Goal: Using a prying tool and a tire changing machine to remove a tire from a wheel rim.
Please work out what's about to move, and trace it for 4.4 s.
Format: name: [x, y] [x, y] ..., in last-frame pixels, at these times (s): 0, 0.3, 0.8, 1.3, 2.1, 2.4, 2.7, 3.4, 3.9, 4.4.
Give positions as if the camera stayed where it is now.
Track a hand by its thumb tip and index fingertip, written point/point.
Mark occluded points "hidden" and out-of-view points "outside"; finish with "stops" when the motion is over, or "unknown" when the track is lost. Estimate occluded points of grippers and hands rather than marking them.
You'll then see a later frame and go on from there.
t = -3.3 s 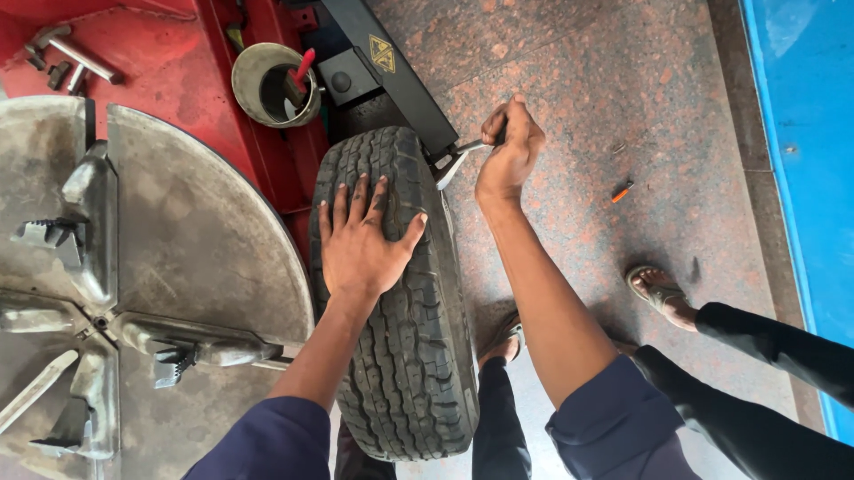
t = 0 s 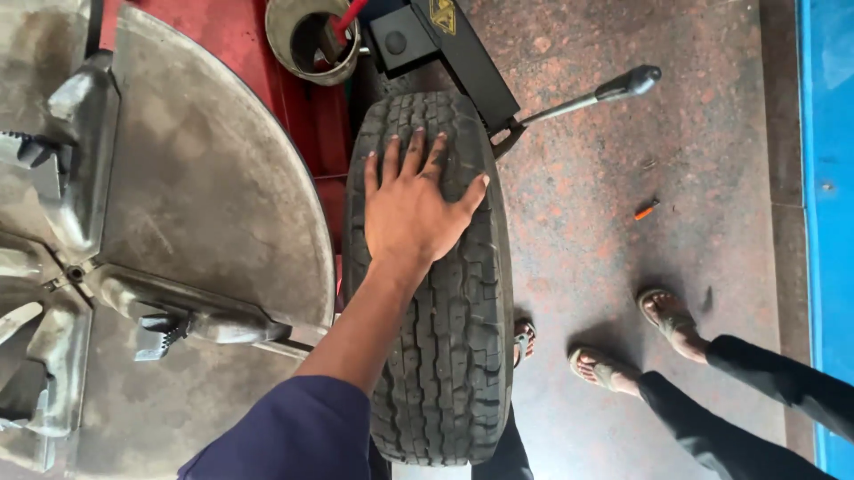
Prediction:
black tire on wheel rim: [427, 279] [428, 275] [429, 269] [431, 268] [433, 268] [433, 267] [435, 266] stops
black bead breaker arm with blade and lever handle: [496, 105] [496, 105] [510, 103] [513, 99] [517, 102] stops

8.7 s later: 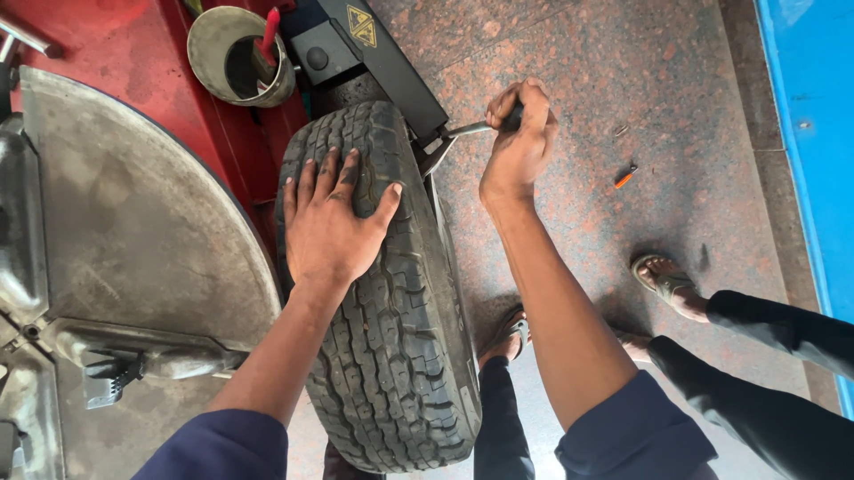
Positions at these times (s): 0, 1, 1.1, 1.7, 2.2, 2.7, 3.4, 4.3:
left hand: [395, 189]/[349, 150] [394, 188]/[348, 151] [394, 189]/[348, 151] [395, 189]/[349, 152] [394, 188]/[348, 151] [394, 188]/[348, 150] [397, 189]/[348, 152] [416, 215]/[355, 160]
right hand: [536, 85]/[512, 112] [534, 85]/[510, 115] [534, 85]/[510, 114] [534, 86]/[510, 115] [535, 86]/[510, 116] [534, 87]/[508, 116] [534, 82]/[510, 113] [503, 101]/[488, 103]

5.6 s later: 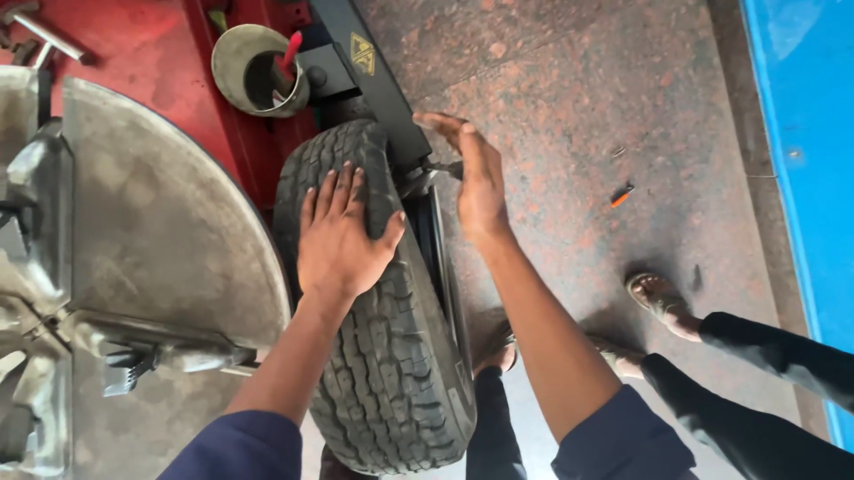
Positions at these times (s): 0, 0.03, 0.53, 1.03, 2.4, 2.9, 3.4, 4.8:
black tire on wheel rim: [374, 297] [374, 298] [375, 297] [376, 302] [365, 277] [410, 316] [393, 299] [418, 279]
black bead breaker arm with blade and lever handle: [410, 145] [410, 146] [421, 144] [428, 136] [450, 129] [450, 129] [450, 129] [482, 105]
right hand: [472, 127]/[426, 122] [471, 126]/[426, 122] [482, 118]/[472, 154] [500, 91]/[494, 133] [476, 386]/[476, 377] [514, 355]/[505, 355] [505, 363]/[500, 344] [571, 14]/[534, 33]

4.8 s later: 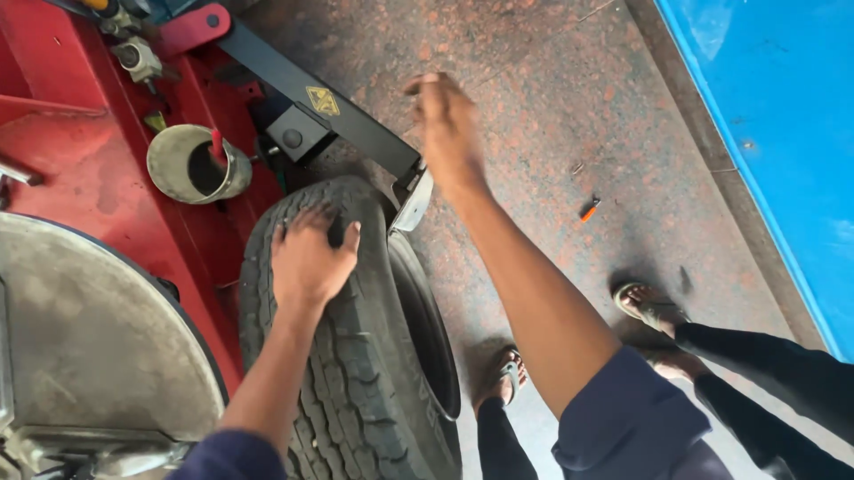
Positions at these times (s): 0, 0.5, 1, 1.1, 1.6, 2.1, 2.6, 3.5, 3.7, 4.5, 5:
black tire on wheel rim: [350, 340] [347, 339] [339, 343] [340, 343] [334, 348] [321, 359] [315, 374] outside outside outside outside
black bead breaker arm with blade and lever handle: [399, 157] [399, 155] [395, 155] [397, 156] [383, 178] [371, 184] [386, 171] [361, 184] stops
left hand: [357, 234]/[331, 214] [357, 280]/[307, 241] [355, 281]/[307, 241] [353, 282]/[306, 242] [348, 283]/[302, 242] [324, 291]/[278, 253] [299, 283]/[235, 283] outside outside outside outside
right hand: [430, 77]/[407, 96] [426, 71]/[401, 101] [429, 68]/[420, 116] [429, 69]/[419, 117] [418, 140]/[409, 183] [374, 166]/[355, 150] [416, 148]/[393, 151] [445, 335]/[427, 314] outside outside outside

